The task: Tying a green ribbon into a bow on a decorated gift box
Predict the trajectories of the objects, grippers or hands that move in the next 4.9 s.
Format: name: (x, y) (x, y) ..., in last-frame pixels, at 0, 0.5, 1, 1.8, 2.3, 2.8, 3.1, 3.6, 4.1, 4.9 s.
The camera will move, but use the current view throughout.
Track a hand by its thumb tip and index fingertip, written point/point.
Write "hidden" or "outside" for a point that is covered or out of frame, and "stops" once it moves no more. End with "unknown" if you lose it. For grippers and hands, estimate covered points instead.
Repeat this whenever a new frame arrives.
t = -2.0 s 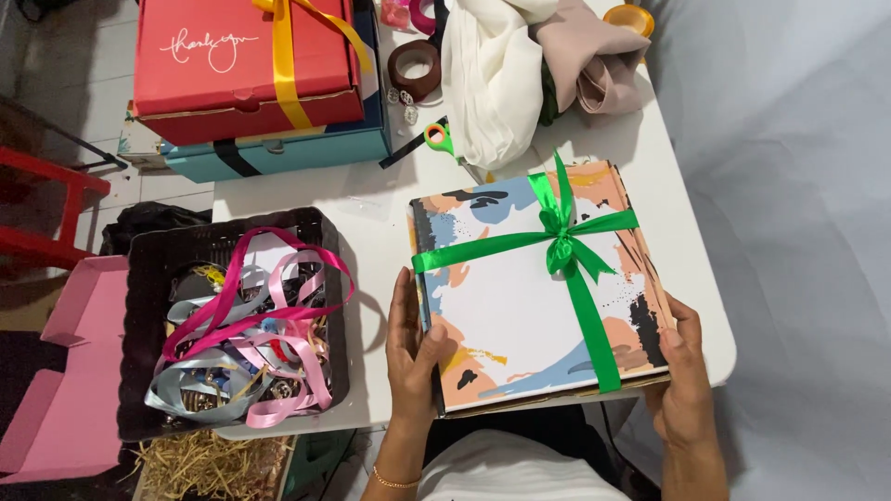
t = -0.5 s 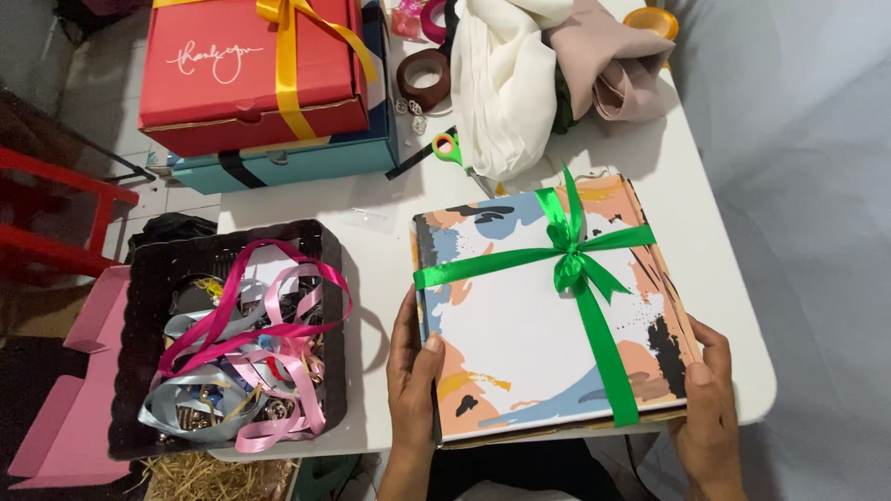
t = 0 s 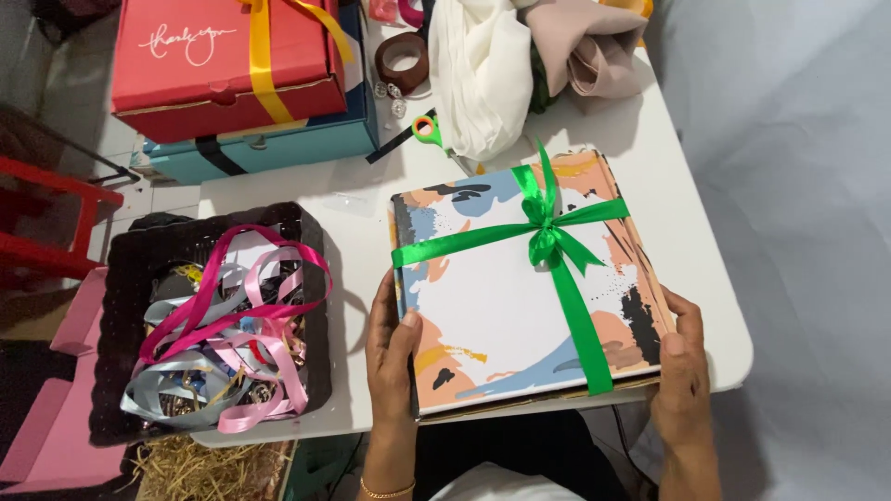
left hand: (410, 315)/(395, 272) (409, 316)/(390, 273) (407, 317)/(377, 268) (423, 313)/(390, 261) (425, 314)/(388, 259) (423, 315)/(386, 262) (425, 316)/(390, 260) (447, 344)/(398, 282) (445, 390)/(390, 299) (452, 414)/(428, 359)
right hand: (672, 336)/(657, 292) (666, 336)/(646, 311) (680, 317)/(664, 295) (604, 284)/(630, 227) (604, 283)/(625, 226) (614, 291)/(635, 228) (613, 295)/(625, 238) (633, 399)/(668, 315) (613, 423)/(664, 334) (628, 392)/(646, 341)

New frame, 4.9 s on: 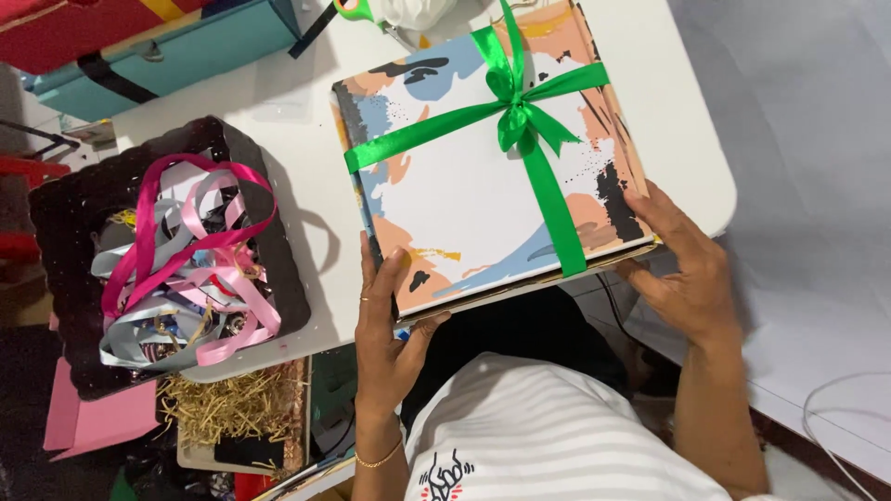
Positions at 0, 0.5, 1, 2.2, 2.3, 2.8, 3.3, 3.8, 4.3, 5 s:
patterned gift box with green ribbon bow: (490, 157) (485, 155) (488, 165) (464, 160) (469, 157) (458, 164) (437, 169) (442, 171) (484, 189) (475, 173)
left hand: (438, 308)/(400, 256) (418, 329)/(349, 238) (396, 240)/(352, 186) (368, 232)/(292, 176) (368, 230)/(301, 171) (353, 244)/(300, 193) (381, 290)/(302, 233) (385, 298)/(322, 274) (399, 289)/(354, 260) (395, 294)/(361, 256)
right hand: (617, 256)/(633, 198) (604, 265)/(636, 190) (650, 175)/(629, 131) (606, 168)/(584, 99) (594, 162)/(583, 102) (604, 166)/(599, 111) (674, 167)/(657, 129) (610, 202)/(580, 195) (636, 198)/(616, 159) (642, 194)/(627, 157)

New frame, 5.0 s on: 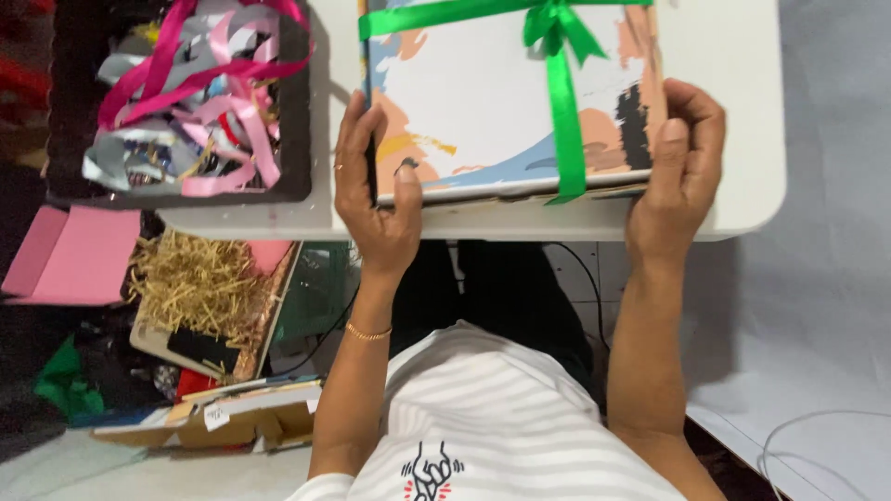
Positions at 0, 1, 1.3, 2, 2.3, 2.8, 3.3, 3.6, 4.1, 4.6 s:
patterned gift box with green ribbon bow: (512, 70) (517, 50) (517, 46) (524, 38) (521, 49) (517, 54) (564, 85) (539, 52) (542, 90) (538, 104)
left hand: (397, 165)/(375, 112) (398, 95)/(354, 29) (400, 83)/(355, 21) (399, 83)/(345, 19) (398, 90)/(365, 39) (396, 99)/(366, 46) (365, 85)/(358, 53) (373, 64)/(369, 40) (394, 50)/(389, 43) (390, 76)/(376, 69)
right hand: (678, 124)/(672, 90) (722, 69)/(727, 26) (656, 25)/outside (676, 48)/outside (668, 67)/(670, 20) (683, 113)/(676, 72) (717, 117)/(721, 58) (715, 116)/(698, 57) (708, 97)/(667, 49) (705, 91)/(659, 46)

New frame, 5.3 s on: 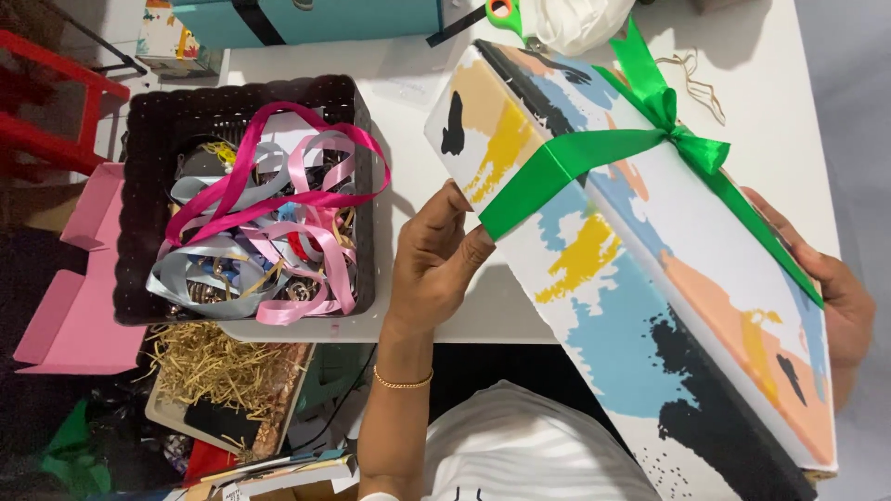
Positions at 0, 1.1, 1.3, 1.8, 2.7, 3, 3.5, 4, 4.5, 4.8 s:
patterned gift box with green ribbon bow: (640, 264) (643, 265) (637, 268) (632, 257) (624, 248) (607, 209) (606, 208) (534, 250) (651, 236) (647, 232)
left hand: (490, 230)/(490, 222) (491, 242)/(501, 216) (486, 246)/(502, 208) (472, 237)/(486, 189) (468, 238)/(458, 207) (436, 260)/(441, 200) (474, 245)/(461, 206) (450, 239)/(453, 204) (473, 237)/(466, 191) (481, 238)/(470, 194)
right hand: (804, 252)/(741, 192) (799, 255)/(741, 197) (796, 252)/(735, 193) (797, 254)/(739, 193) (785, 258)/(739, 198) (790, 273)/(774, 204) (760, 337)/(772, 254) (858, 225)/(858, 197) (870, 195)/(884, 188) (845, 185)/(845, 187)

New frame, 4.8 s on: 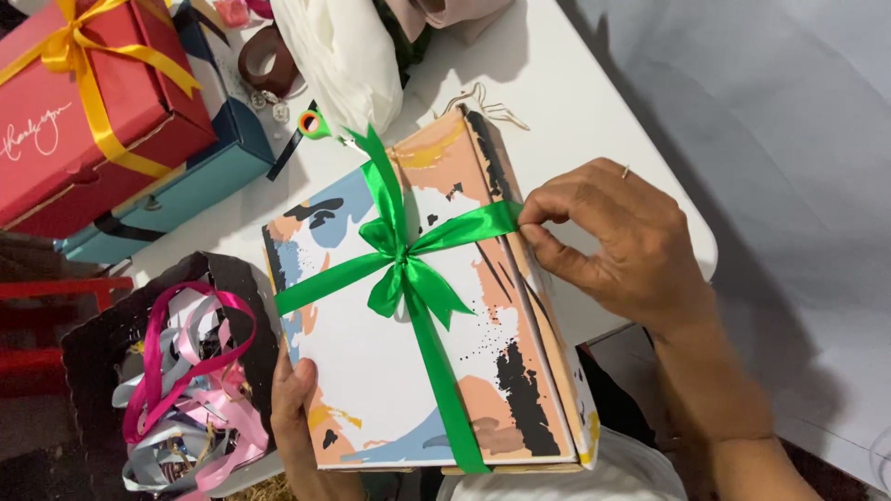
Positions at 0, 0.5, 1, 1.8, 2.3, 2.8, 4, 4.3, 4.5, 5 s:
patterned gift box with green ribbon bow: (429, 303) (427, 309) (406, 283) (397, 280) (395, 286) (400, 280) (385, 287) (389, 279) (386, 279) (374, 283)
left hand: (308, 364)/(312, 313) (301, 358)/(299, 300) (300, 365)/(279, 315) (313, 359)/(273, 312) (308, 370)/(274, 320) (315, 366)/(272, 318) (314, 371)/(264, 319) (319, 368)/(258, 323) (325, 364)/(269, 317) (315, 376)/(258, 327)
right hand: (525, 218)/(528, 218) (589, 205)/(565, 189) (547, 269)/(526, 207) (541, 265)/(534, 210) (546, 278)/(543, 215) (558, 265)/(554, 210) (464, 211)/(474, 148) (481, 214)/(480, 156) (481, 228)/(475, 169) (485, 234)/(469, 171)

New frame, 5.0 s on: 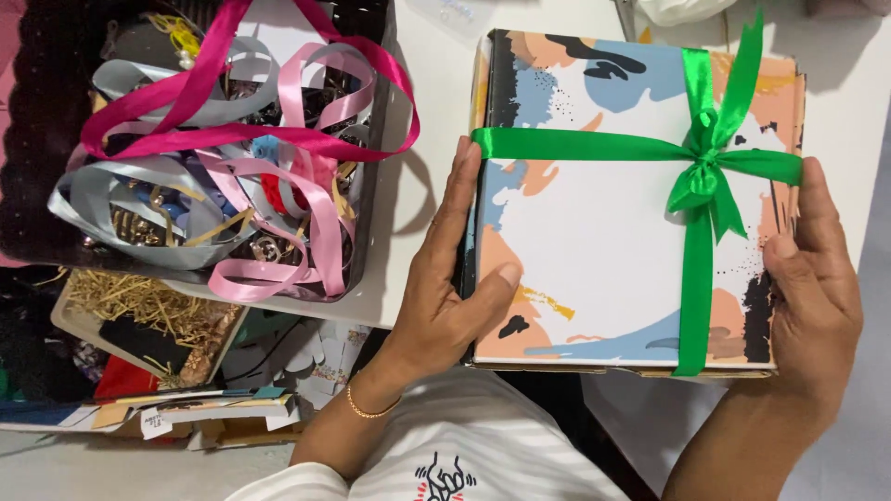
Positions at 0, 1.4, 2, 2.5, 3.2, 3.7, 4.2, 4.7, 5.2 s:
patterned gift box with green ribbon bow: (629, 206) (685, 208) (640, 199) (708, 206) (672, 214) (682, 230) (822, 252) (806, 138) (727, 234)
left hand: (508, 264)/(472, 154) (677, 434)/(676, 312) (576, 350)/(571, 298) (574, 321)/(530, 234) (546, 301)/(511, 227) (564, 326)/(501, 230) (558, 247)/(597, 151) (740, 174)/(707, 12) (500, 331)/(531, 292)
right hand: (770, 243)/(811, 167) (774, 422)/(777, 350) (843, 359)/(847, 301) (808, 333)/(822, 260) (679, 346)/(703, 315) (733, 350)/(840, 322) (851, 339)/outside (889, 182)/outside outside/(874, 373)

